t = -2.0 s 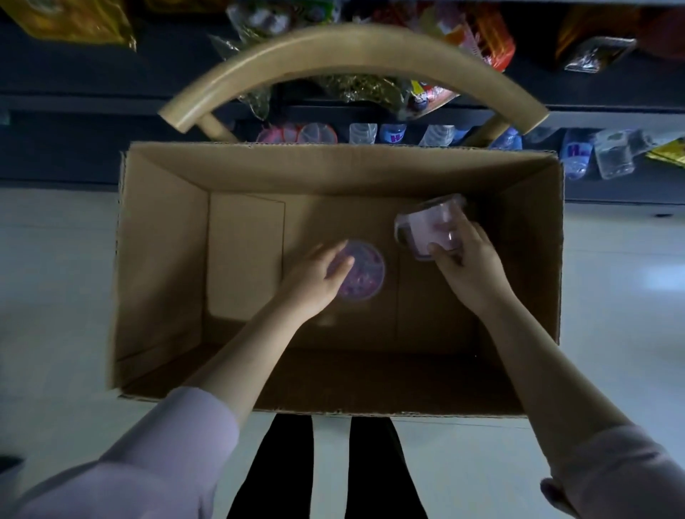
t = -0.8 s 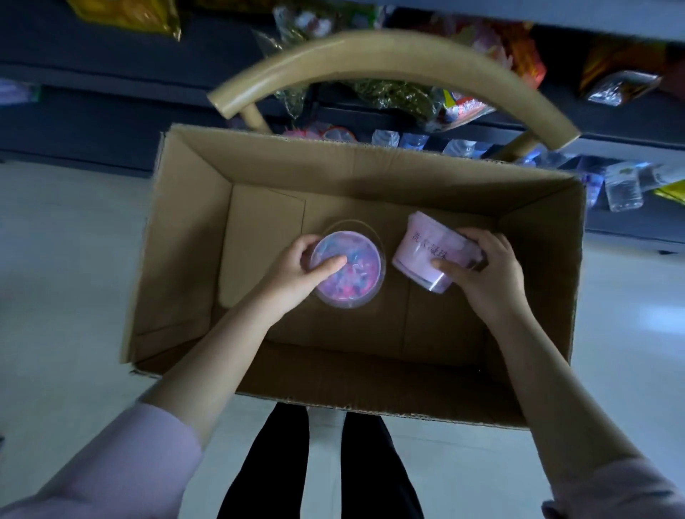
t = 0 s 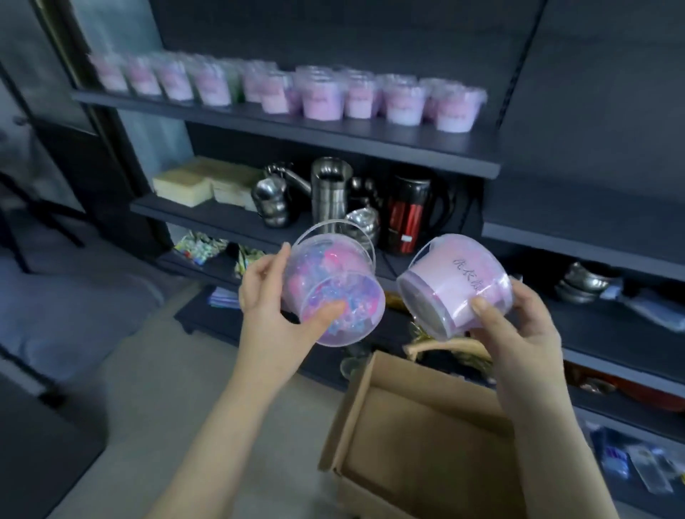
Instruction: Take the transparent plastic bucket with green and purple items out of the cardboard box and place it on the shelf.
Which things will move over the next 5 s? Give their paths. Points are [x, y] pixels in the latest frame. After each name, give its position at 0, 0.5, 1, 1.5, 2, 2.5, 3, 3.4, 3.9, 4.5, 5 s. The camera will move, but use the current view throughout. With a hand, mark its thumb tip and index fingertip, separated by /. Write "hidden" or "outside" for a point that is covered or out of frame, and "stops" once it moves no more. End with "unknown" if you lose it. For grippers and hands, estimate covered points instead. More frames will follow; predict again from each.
clear bucket of pink and purple pods: [455, 287] [285, 194] [349, 92] [352, 96] [325, 67] [325, 67] [361, 97] [369, 101] [372, 106] stops
clear bucket of pink and purple pods: [334, 289] [150, 191] [256, 100] [262, 73] [277, 79] [388, 76] [401, 95] [407, 96] [407, 94] [396, 93] hidden
left hand: [340, 309]/[290, 244] [173, 208]/[151, 143] [269, 110]/[249, 71] [269, 89]/[261, 51] [280, 97]/[288, 48] [337, 90]/[352, 59] [367, 96]/[366, 91] [373, 94]/[371, 90] [371, 89]/[375, 86] [325, 67]/[333, 57] [133, 20]/[148, 22]
right hand: [475, 303]/[482, 282] [296, 207]/[310, 185] [352, 96]/[366, 71] [355, 106]/[362, 86] [307, 80]/[316, 69] [397, 81]/[422, 68] [409, 107]/[418, 95] [414, 106]/[419, 97] [417, 94]/[419, 91] [372, 63]/[376, 57] [195, 26]/[202, 18]

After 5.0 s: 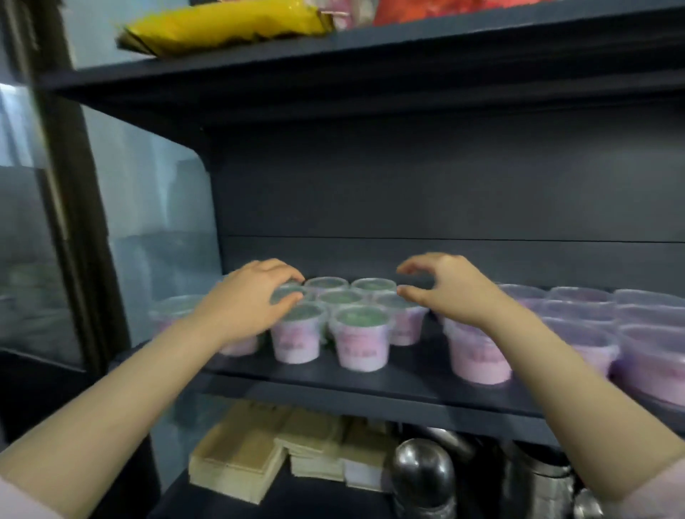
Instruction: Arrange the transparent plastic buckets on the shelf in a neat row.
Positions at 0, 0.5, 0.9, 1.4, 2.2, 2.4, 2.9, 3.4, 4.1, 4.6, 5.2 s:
clear bucket of green pods: [177, 318] [177, 318] [171, 321] [150, 326] [165, 332] [172, 333] [178, 330] [178, 333] [178, 333] [162, 327] [180, 333]
clear bucket of green pods: [240, 334] [240, 334] [240, 334] [240, 334] [241, 331] [240, 335] [236, 340] [239, 342] [239, 342] [228, 337] [217, 331]
clear bucket of green pods: hidden [240, 299] [240, 299] [208, 300] [163, 292] [163, 292] [163, 292] [182, 291] [199, 294] stops
clear bucket of green pods: hidden [288, 299] [288, 299] [288, 299] [288, 299] [288, 299] [288, 299] [279, 300] [267, 304] stops
left hand: [305, 294]/[302, 283] [178, 297]/[186, 284] [166, 320]/[185, 302] [131, 326]/[161, 308] [138, 328]/[170, 311] [146, 329]/[176, 312] [149, 327]/[176, 310] [179, 299]/[206, 278] [193, 310]/[219, 293] [152, 313]/[182, 308] [163, 319]/[188, 298]
right hand: [397, 289]/[395, 272] [234, 276]/[236, 266] [216, 289]/[228, 297] [198, 295]/[205, 298] [206, 326]/[211, 311] [202, 329]/[207, 315] [189, 331]/[203, 317] [229, 285]/[241, 283] [230, 294]/[250, 303] [193, 323]/[206, 312] [204, 310]/[217, 292]

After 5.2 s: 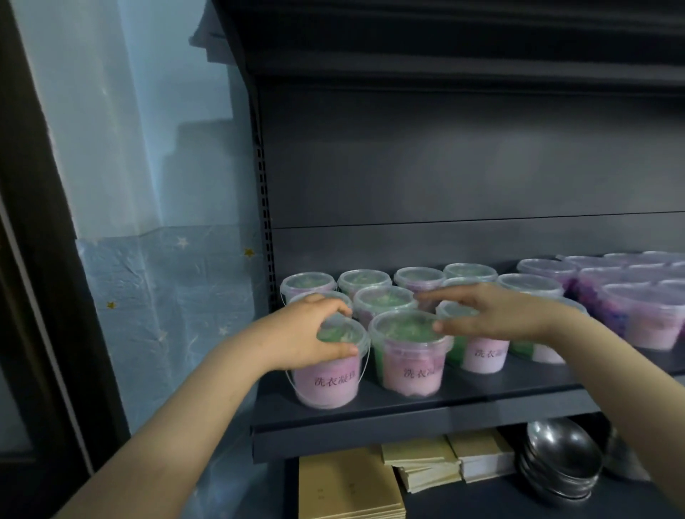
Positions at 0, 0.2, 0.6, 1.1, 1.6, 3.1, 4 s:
clear bucket of green pods: [477, 341] [477, 341] [482, 332] [499, 343] [504, 346] [506, 343] [512, 344]
clear bucket of green pods: [471, 290] [471, 290] [471, 290] [471, 290] [471, 290] [452, 297] [455, 296]
left hand: [362, 350]/[356, 315] [401, 335]/[393, 308] [459, 340]/[430, 315] [458, 340]/[431, 318] [458, 331]/[429, 308] [456, 313]/[434, 288] [525, 309]/[504, 281]
right hand: [431, 328]/[411, 300] [478, 321]/[458, 303] [490, 331]/[472, 316] [503, 341]/[488, 329] [503, 330]/[483, 316] [498, 310]/[473, 304] [557, 306]/[535, 293]

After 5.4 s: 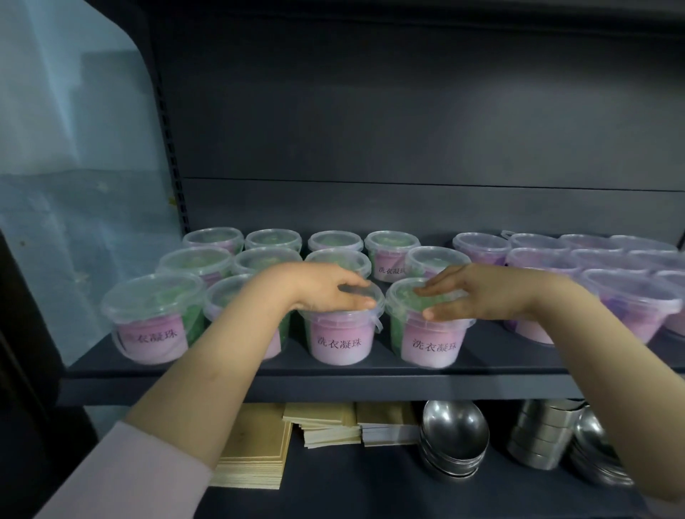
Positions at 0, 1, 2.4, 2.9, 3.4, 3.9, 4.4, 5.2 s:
clear bucket of green pods: [437, 264] [413, 269] [404, 265] stops
clear bucket of pink and purple pods: [541, 316] [541, 316] [541, 316] [541, 316] [526, 315] [518, 317] stops
clear bucket of pink and purple pods: hidden hidden [542, 264] [542, 264] [542, 264] [542, 264] [544, 276] [473, 265]
left hand: [375, 303]/[369, 281] [400, 285]/[371, 258] [360, 309]/[364, 291] [465, 306]/[456, 293] [461, 300]/[453, 301] [464, 301]/[452, 305] [484, 276]/[444, 259] [488, 285]/[436, 255]
right hand: [429, 318]/[410, 295] [425, 257]/[422, 271] [444, 312]/[432, 278] [551, 306]/[540, 279] [537, 314]/[514, 300] [526, 320]/[508, 301] [534, 255]/[526, 246] [486, 261]/[482, 275]

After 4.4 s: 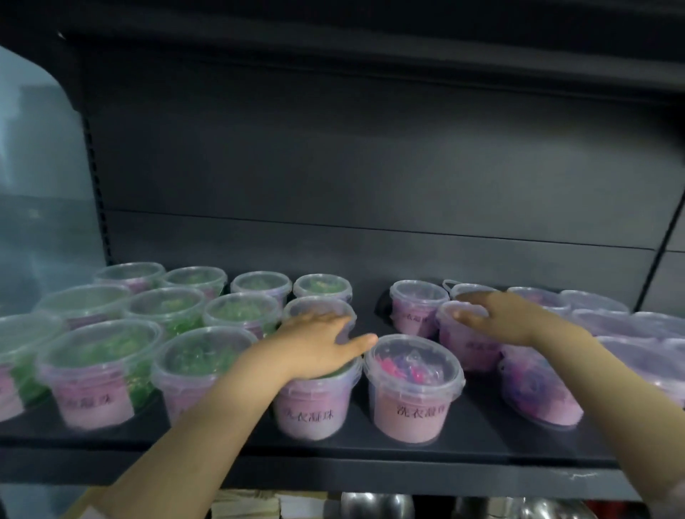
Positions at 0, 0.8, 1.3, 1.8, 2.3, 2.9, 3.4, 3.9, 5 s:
clear bucket of pink and purple pods: [413, 387] [413, 387] [413, 387] [413, 387] [413, 387] [409, 387] [423, 394] [435, 396] [425, 395]
clear bucket of pink and purple pods: [544, 385] [544, 385] [544, 385] [544, 385] [544, 385] [544, 385] [544, 385] [540, 395] [512, 394]
clear bucket of pink and purple pods: [471, 335] [383, 321] [393, 320] stops
clear bucket of pink and purple pods: [418, 306] [418, 306] [389, 292] [375, 292] stops
left hand: [377, 337]/[353, 312] [379, 348]/[346, 307] [378, 348]/[348, 308] [377, 347]/[349, 308] [377, 319]/[358, 287] [343, 366]/[341, 360] [423, 354]/[403, 309] [474, 360]/[454, 348] [472, 352]/[455, 338]
right hand: [452, 313]/[452, 301] [382, 320]/[398, 331] [387, 299]/[380, 291] [377, 300]/[371, 292] [392, 319]/[378, 304] [420, 402]/[398, 357] [476, 374]/[461, 319] [556, 401]/[522, 367] [512, 402]/[494, 370]

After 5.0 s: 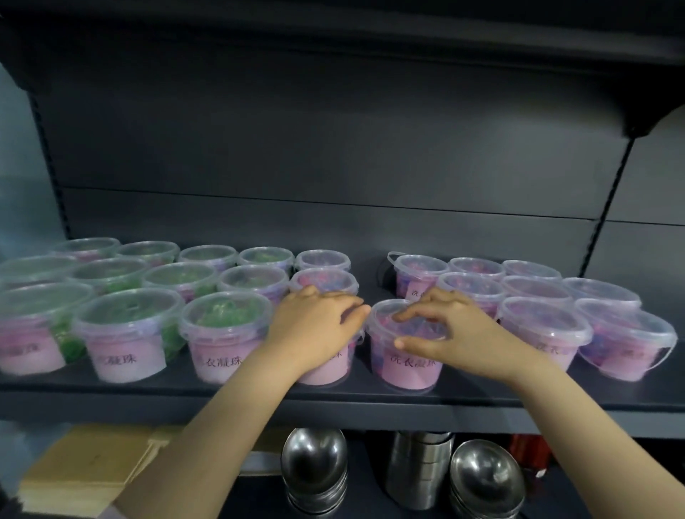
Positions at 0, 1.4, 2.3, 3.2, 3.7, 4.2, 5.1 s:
clear bucket of pink and purple pods: [544, 332] [544, 332] [544, 332] [544, 332] [544, 332] [544, 332] [530, 341]
clear bucket of pink and purple pods: [471, 289] [384, 285] [391, 287] [391, 287] [389, 291] [396, 291] [396, 291]
clear bucket of pink and purple pods: [420, 274] [420, 274] [373, 266] [376, 264] stops
left hand: [368, 305]/[365, 295] [382, 306]/[354, 276] [381, 306]/[352, 274] [382, 306]/[352, 275] [380, 304]/[350, 273] [362, 269]/[353, 283] [429, 276]/[423, 262]
right hand: [394, 345]/[389, 321] [392, 278]/[386, 294] [371, 268]/[368, 265] [372, 264]/[371, 265] [384, 272]/[383, 280] [410, 304]/[396, 298] [497, 302]/[487, 288]

